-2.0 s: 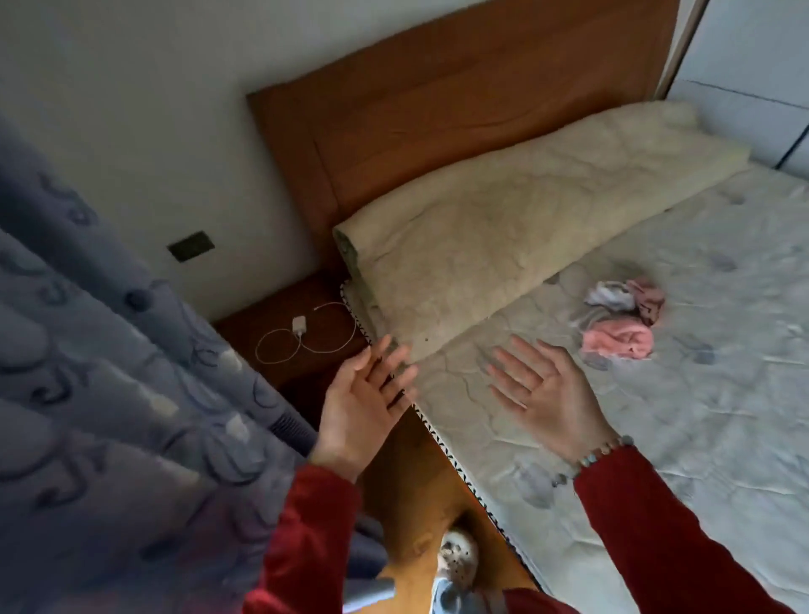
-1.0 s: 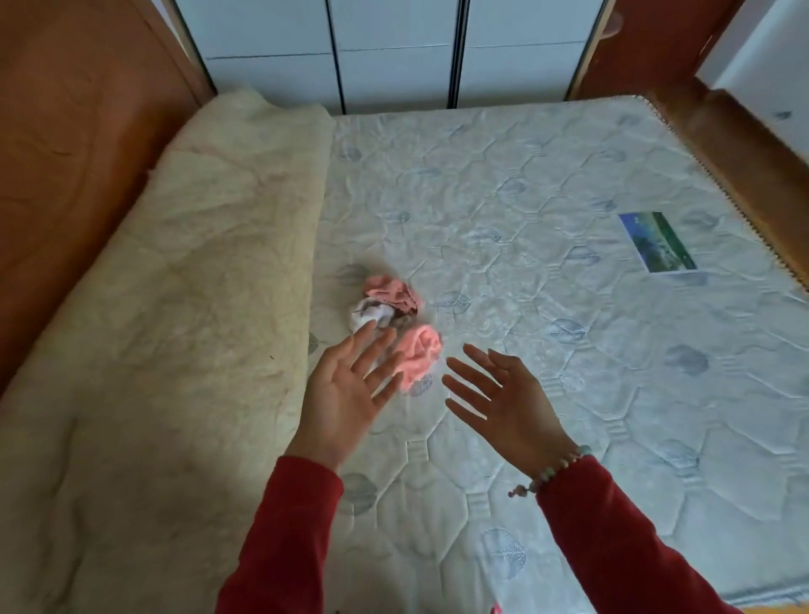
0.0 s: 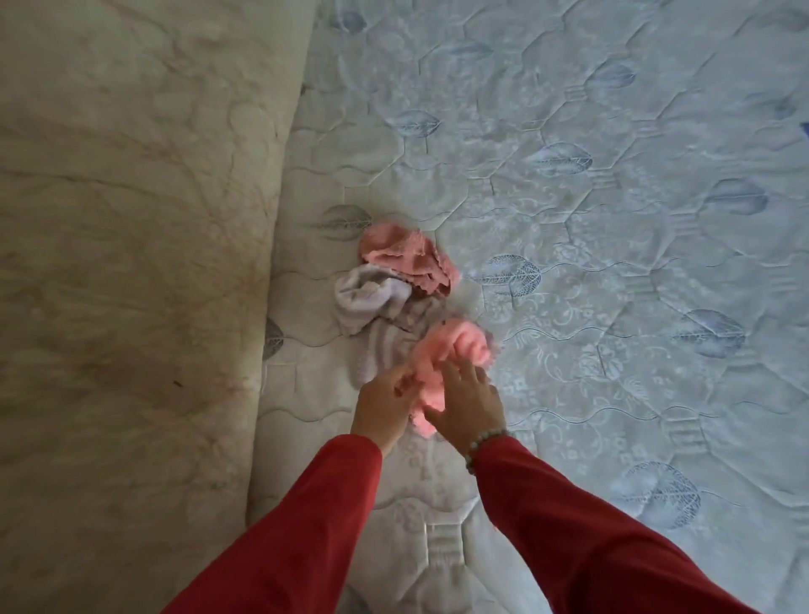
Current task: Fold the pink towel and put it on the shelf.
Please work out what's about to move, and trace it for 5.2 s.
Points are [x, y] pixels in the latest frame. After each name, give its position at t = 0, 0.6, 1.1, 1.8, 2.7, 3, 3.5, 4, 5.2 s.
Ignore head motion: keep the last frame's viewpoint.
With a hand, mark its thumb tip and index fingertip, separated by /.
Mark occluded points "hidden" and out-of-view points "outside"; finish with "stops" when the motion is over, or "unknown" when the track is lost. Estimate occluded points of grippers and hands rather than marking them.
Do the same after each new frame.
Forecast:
pink towel: [445, 357] [433, 423] [387, 531] [351, 469] [404, 530] [404, 524] [405, 493] [406, 492] [354, 506]
left hand: [422, 382]/[418, 377] [455, 476]/[424, 396] [347, 505]/[374, 525] [204, 495]/[237, 439] [298, 607]/[300, 605] [296, 567]/[298, 561] [297, 489]/[296, 488] [332, 504]/[311, 501] [295, 485]/[290, 494]
right hand: [424, 406]/[438, 364] [433, 386]/[421, 402] [419, 442]/[399, 453] [487, 420]/[461, 402] [520, 528]/[527, 512] [502, 475]/[501, 479] [469, 421]/[476, 427] [464, 469]/[486, 470] [299, 556]/[311, 511]

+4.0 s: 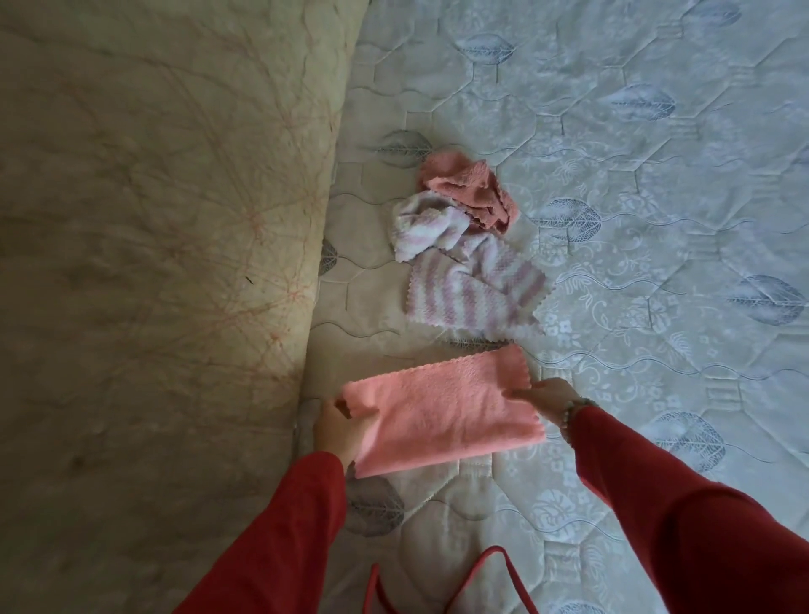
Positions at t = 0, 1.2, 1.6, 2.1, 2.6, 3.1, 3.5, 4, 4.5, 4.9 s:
pink towel: [442, 411] [397, 414] [396, 422] [385, 420] [386, 411] [398, 434] [500, 398] hidden hidden hidden
left hand: [377, 411]/[356, 408] [347, 387]/[341, 396] [360, 405]/[357, 409] [351, 402]/[334, 387] [389, 437]/[371, 395] [387, 440]/[382, 441] [470, 398]/[478, 383] unknown
right hand: [502, 396]/[521, 402] [350, 446]/[360, 412] [428, 410]/[448, 401] [416, 405]/[432, 377] [398, 413]/[406, 375] [420, 430]/[422, 434] [541, 413]/[512, 383] unknown

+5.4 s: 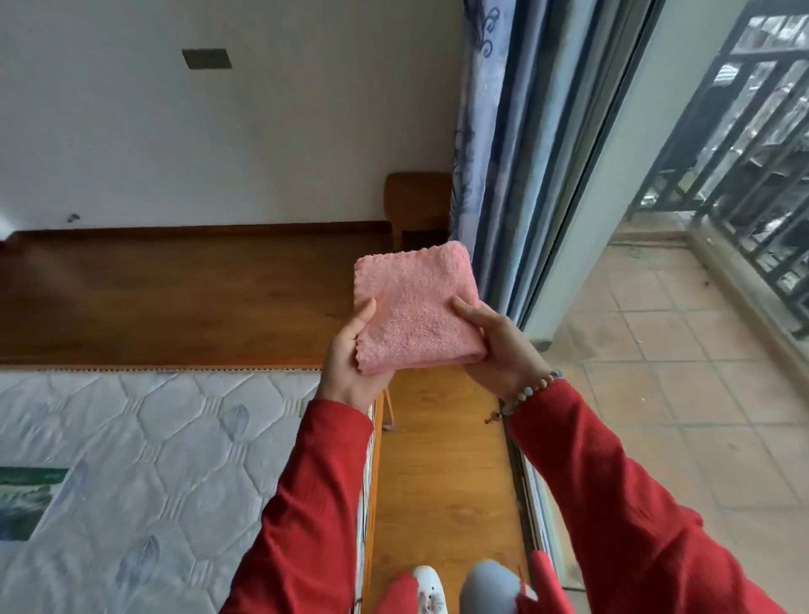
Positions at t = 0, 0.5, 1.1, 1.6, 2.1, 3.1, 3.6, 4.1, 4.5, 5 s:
pink towel: [417, 309] [428, 184] [353, 129] [248, 122] [172, 105] [19, 108] outside outside outside outside
left hand: [379, 304]/[398, 298] [403, 181]/[414, 178] [335, 127]/[340, 129] [229, 120]/[238, 129] [154, 102]/[162, 111] outside/[11, 115] outside outside outside outside
right hand: [448, 302]/[432, 292] [450, 175]/[438, 176] [366, 116]/[357, 124] [257, 106]/[247, 113] [177, 91]/[166, 98] [22, 94]/[14, 102] outside outside outside outside

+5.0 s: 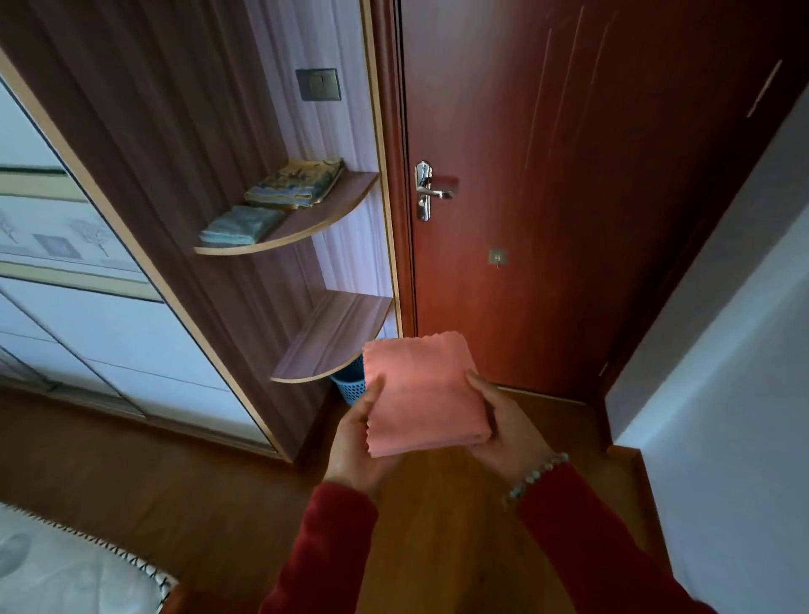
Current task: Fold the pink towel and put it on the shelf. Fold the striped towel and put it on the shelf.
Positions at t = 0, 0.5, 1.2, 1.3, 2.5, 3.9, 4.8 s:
pink towel: [425, 394] [369, 283] [259, 195] [246, 188] [239, 212] hidden hidden
left hand: [390, 384]/[415, 378] [346, 279]/[369, 276] [229, 206]/[234, 200] [219, 198]/[215, 194] [210, 212]/[192, 205] [25, 586]/outside unknown
right hand: [462, 374]/[442, 374] [392, 269]/[378, 276] [269, 179]/[260, 181] [256, 170]/[247, 170] [242, 188]/[231, 184] [33, 396]/[3, 436] unknown

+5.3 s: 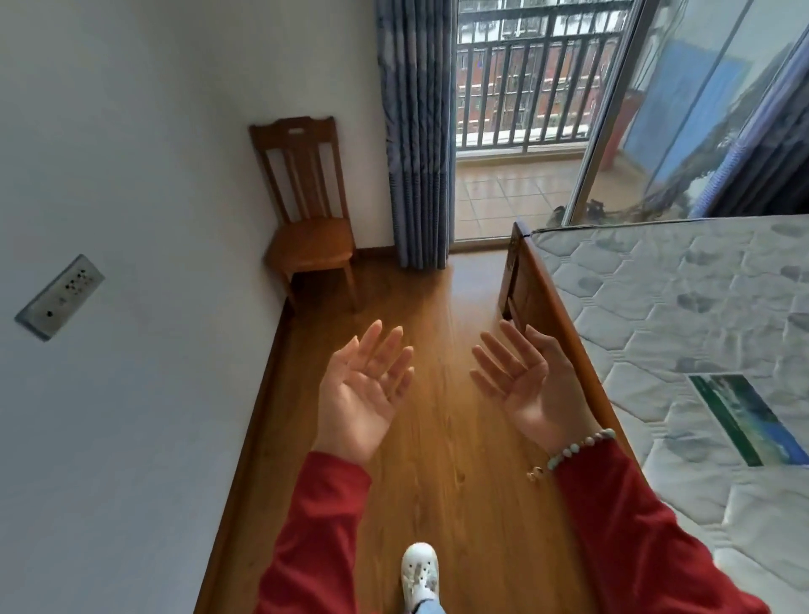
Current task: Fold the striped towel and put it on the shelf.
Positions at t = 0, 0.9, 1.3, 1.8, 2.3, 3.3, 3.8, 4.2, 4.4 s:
left hand: [360, 343]/[386, 327] [405, 145]/[418, 144] [417, 119]/[427, 118] [430, 83]/[440, 83] [476, 61]/[484, 62] [611, 49]/[621, 55] [706, 49]/[715, 52] [764, 48]/[775, 54] [799, 44]/outside
right hand: [521, 331]/[495, 326] [498, 151]/[487, 152] [492, 126]/[483, 127] [493, 84]/[487, 85] [530, 65]/[524, 65] [643, 56]/[644, 58] [743, 51]/[744, 54] [801, 59]/[801, 62] outside

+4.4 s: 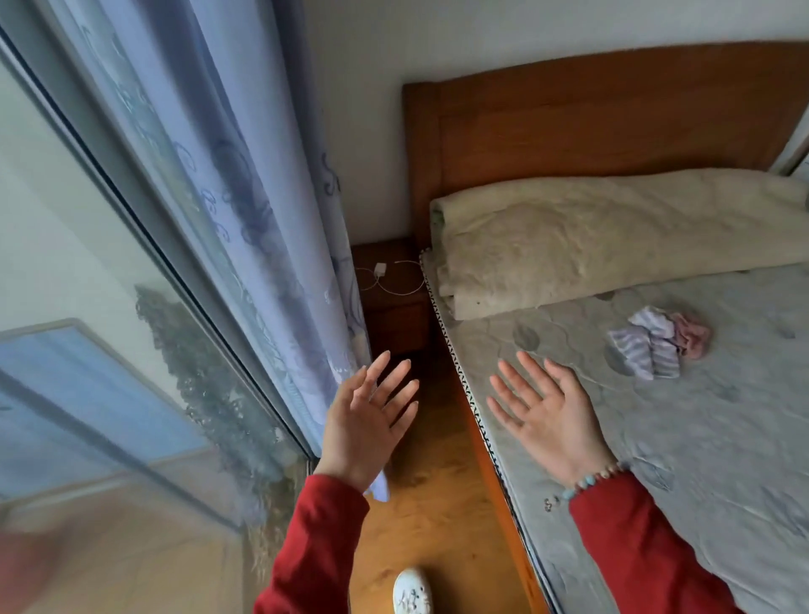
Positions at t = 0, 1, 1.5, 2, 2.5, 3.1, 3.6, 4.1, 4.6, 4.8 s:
white and lilac striped towel: [645, 353] [645, 353] [645, 353] [645, 353] [645, 353] [647, 351] [626, 324] [644, 286] [580, 346] [582, 342]
left hand: [371, 375]/[393, 357] [454, 179]/[467, 178] [594, 177]/[612, 183] [659, 201]/[675, 205] [639, 308]/[646, 312] [616, 329]/[616, 328] [611, 293]/[612, 296] [626, 253]/[625, 256] [557, 319]/[557, 318] [564, 314]/[566, 312]
right hand: [539, 361]/[512, 354] [532, 200]/[520, 201] [654, 221]/[648, 222] [695, 241]/[691, 244] [681, 313]/[683, 312] [643, 368]/[646, 364] [660, 338]/[664, 332] [677, 306]/[678, 300] [604, 371]/[604, 369] [610, 360]/[611, 361]

